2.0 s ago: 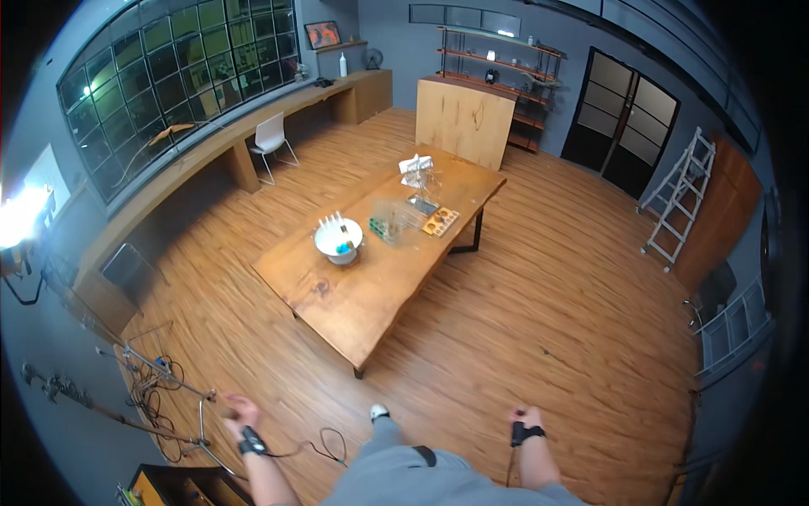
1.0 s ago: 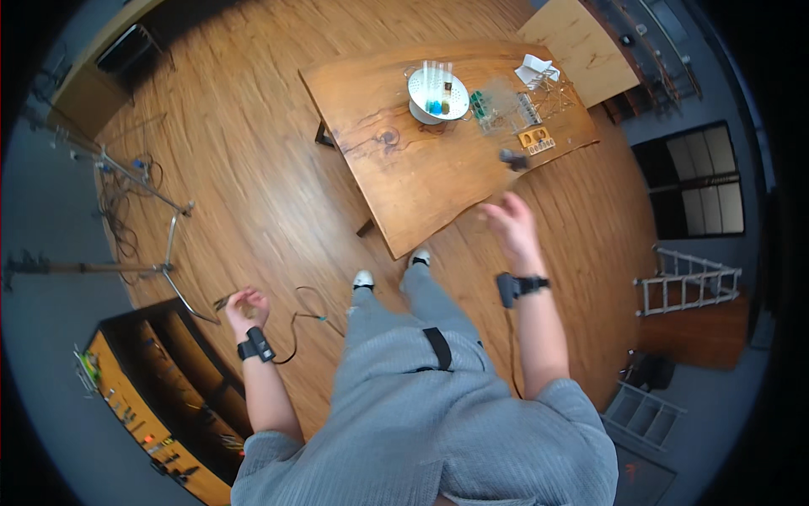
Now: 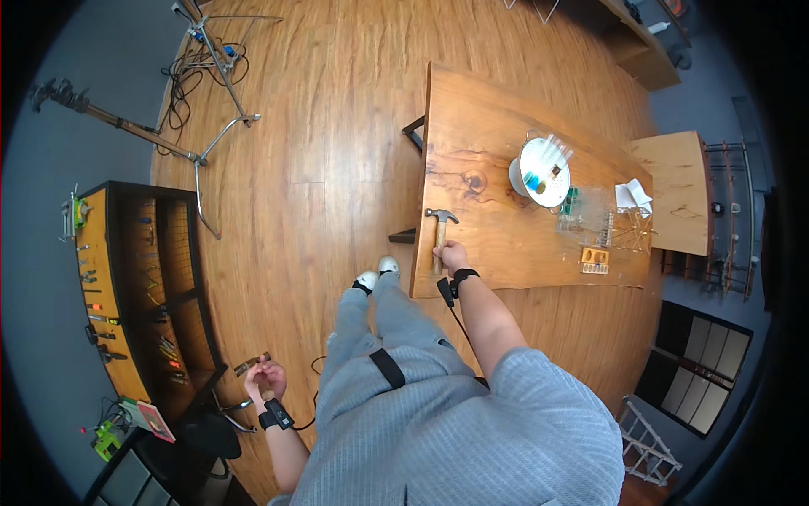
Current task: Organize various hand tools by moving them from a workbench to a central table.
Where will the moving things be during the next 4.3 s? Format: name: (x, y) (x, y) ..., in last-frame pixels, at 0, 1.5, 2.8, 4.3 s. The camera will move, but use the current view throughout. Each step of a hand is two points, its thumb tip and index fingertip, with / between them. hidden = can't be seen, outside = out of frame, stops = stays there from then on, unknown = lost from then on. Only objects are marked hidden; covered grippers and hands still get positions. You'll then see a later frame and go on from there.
long claw hammer with red label: (258, 373) (277, 370) (593, 328) (475, 230)
left hand: (257, 366)/(259, 358) (272, 356)/(277, 345) (485, 322)/(479, 308) (319, 386)/(321, 386)
right hand: (432, 249)/(434, 248) (430, 253)/(447, 244) (534, 319)/(542, 314) (460, 259)/(470, 259)

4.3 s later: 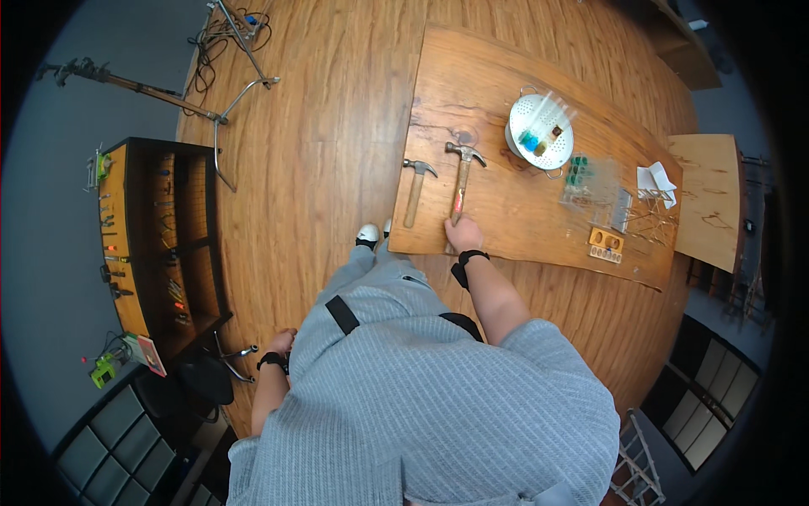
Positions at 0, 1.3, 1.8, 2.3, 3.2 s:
left hand: (296, 331)/(300, 333) (317, 354)/(322, 360) (321, 360)/(324, 369) (319, 362)/(326, 369) (349, 374)/(353, 374)
right hand: (448, 220)/(461, 221) (446, 239)/(463, 231) (441, 238)/(458, 234) (391, 255)/(401, 255) (254, 266)/(258, 260)

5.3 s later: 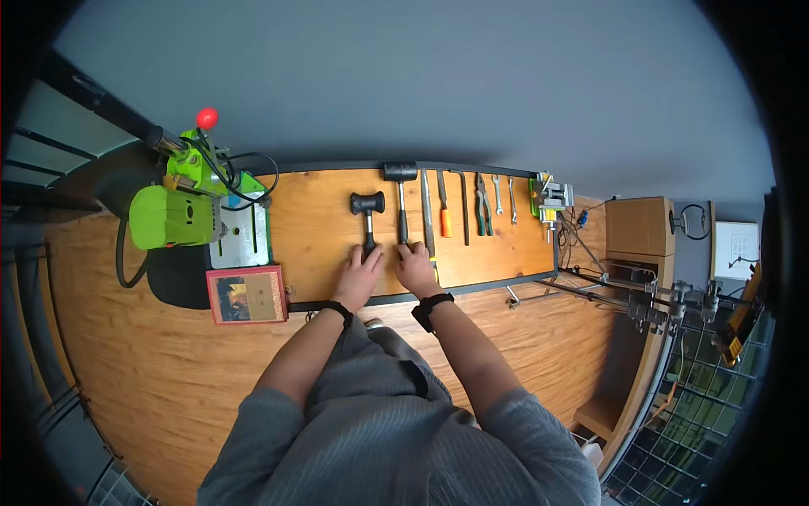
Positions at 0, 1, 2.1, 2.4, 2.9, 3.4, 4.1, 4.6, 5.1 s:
black mallet with flared head: (368, 225) (364, 263) (376, 269) (376, 254) (376, 250) (398, 256) (406, 260) (402, 254) (386, 260)
black mallet with cylindrical head: (402, 206) (409, 255) (409, 271) (409, 269) (411, 267) (412, 266) (415, 264) (422, 263) (407, 266)
left hand: (371, 271)/(379, 253) (378, 307)/(382, 274) (378, 268)/(383, 253) (379, 255)/(383, 240) (381, 250)/(386, 238) (396, 259)/(398, 249) (403, 262)/(405, 252) (409, 262)/(410, 250) (395, 274)/(403, 263)
right hand: (401, 261)/(398, 244) (409, 308)/(409, 297) (418, 275)/(422, 266) (417, 271)/(423, 264) (422, 266)/(427, 259) (414, 265)/(420, 258) (418, 265)/(423, 255) (427, 266)/(432, 257) (405, 281)/(415, 271)

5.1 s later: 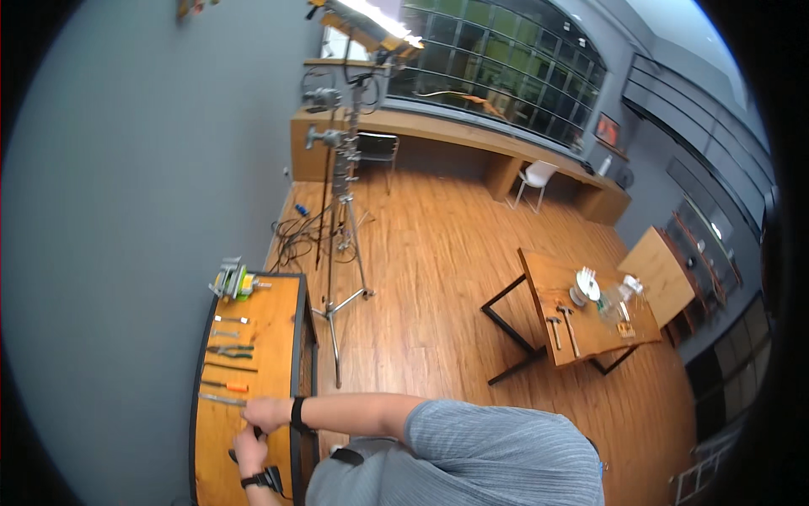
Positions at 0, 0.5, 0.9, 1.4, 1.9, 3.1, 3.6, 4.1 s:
black mallet with flared head: (247, 443) (243, 448) (249, 451) (416, 505) (575, 496) (604, 412) (602, 394) (636, 362)
black mallet with cylindrical head: (254, 429) (262, 437) (303, 425) (500, 456) outside (705, 396) hidden hidden
left hand: (263, 437)/(255, 429) (242, 441)/(234, 436) (226, 455)/(227, 454) (310, 421)/(305, 422) (573, 480)/(566, 484) (602, 418)/(596, 425) (599, 400)/(598, 403) (631, 367)/(627, 367)
right hand: (264, 432)/(257, 423) (269, 434)/(272, 434) (313, 418)/(319, 424) (492, 464)/(488, 469) outside (709, 418)/(706, 420) unknown

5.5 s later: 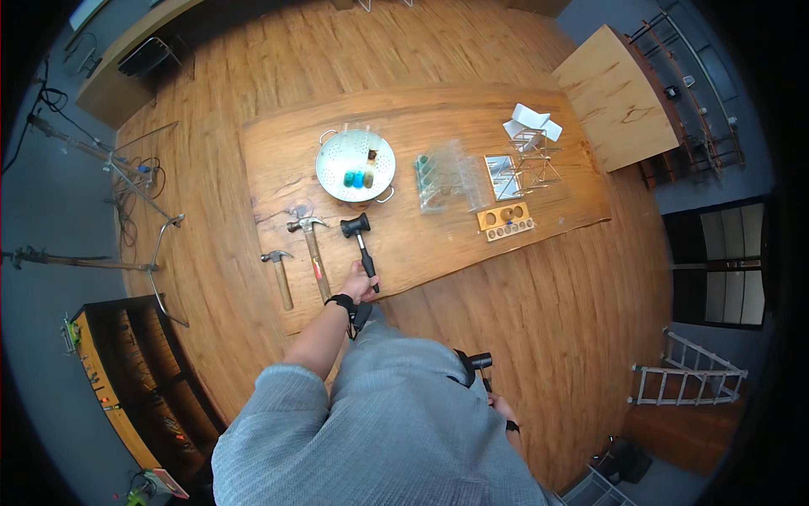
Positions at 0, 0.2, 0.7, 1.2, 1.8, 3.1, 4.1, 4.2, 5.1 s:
black mallet with cylindrical head: (485, 378) (483, 377) (481, 372) (475, 366) (444, 290) (394, 231) stops
left hand: (378, 278)/(366, 264) (378, 282)/(367, 268) (372, 281)/(362, 272) (373, 285)/(361, 279) (353, 296)/(354, 300) (359, 403)/(361, 405) (343, 393)/(345, 395) (344, 393)/(345, 396) (345, 413)/(345, 414)
right hand: (485, 393)/(486, 398) (483, 394)/(482, 399) (486, 394)/(477, 399) (480, 382)/(478, 391) (458, 316)/(466, 321) (397, 259)/(402, 269) (396, 275)/(411, 281) stops

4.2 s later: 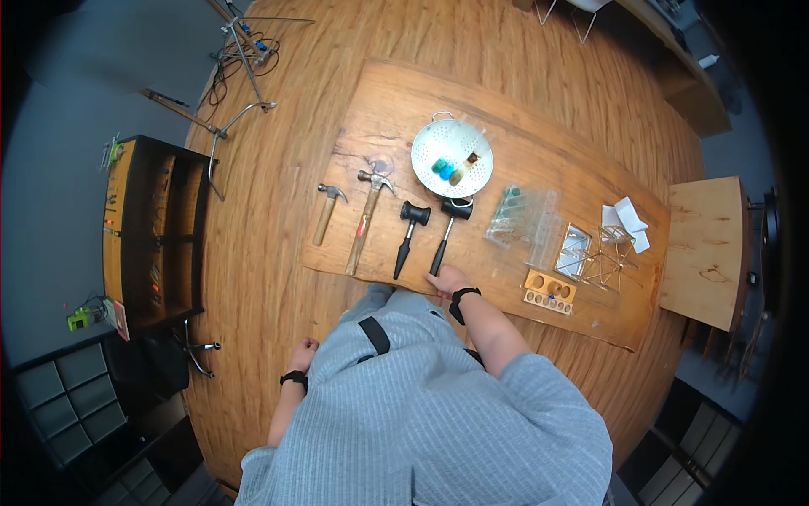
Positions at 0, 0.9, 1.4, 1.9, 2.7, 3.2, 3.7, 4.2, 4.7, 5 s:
left hand: (317, 342)/(317, 345) (307, 360)/(306, 359) (287, 346)/(292, 349) (270, 374)/(274, 373) (290, 398)/(295, 397) (222, 362)/(225, 361) (208, 344)/(212, 342) (185, 318)/(188, 313) (181, 324)/(190, 331) (172, 317)/(178, 320)
right hand: (429, 275)/(439, 288) (432, 279)/(439, 293) (423, 319)/(432, 329) (343, 316)/(357, 307) (250, 285)/(252, 267) (235, 273)/(250, 262) (241, 270)/(257, 264) (197, 254)/(211, 244) (167, 245)/(181, 237) (146, 228)/(150, 223)

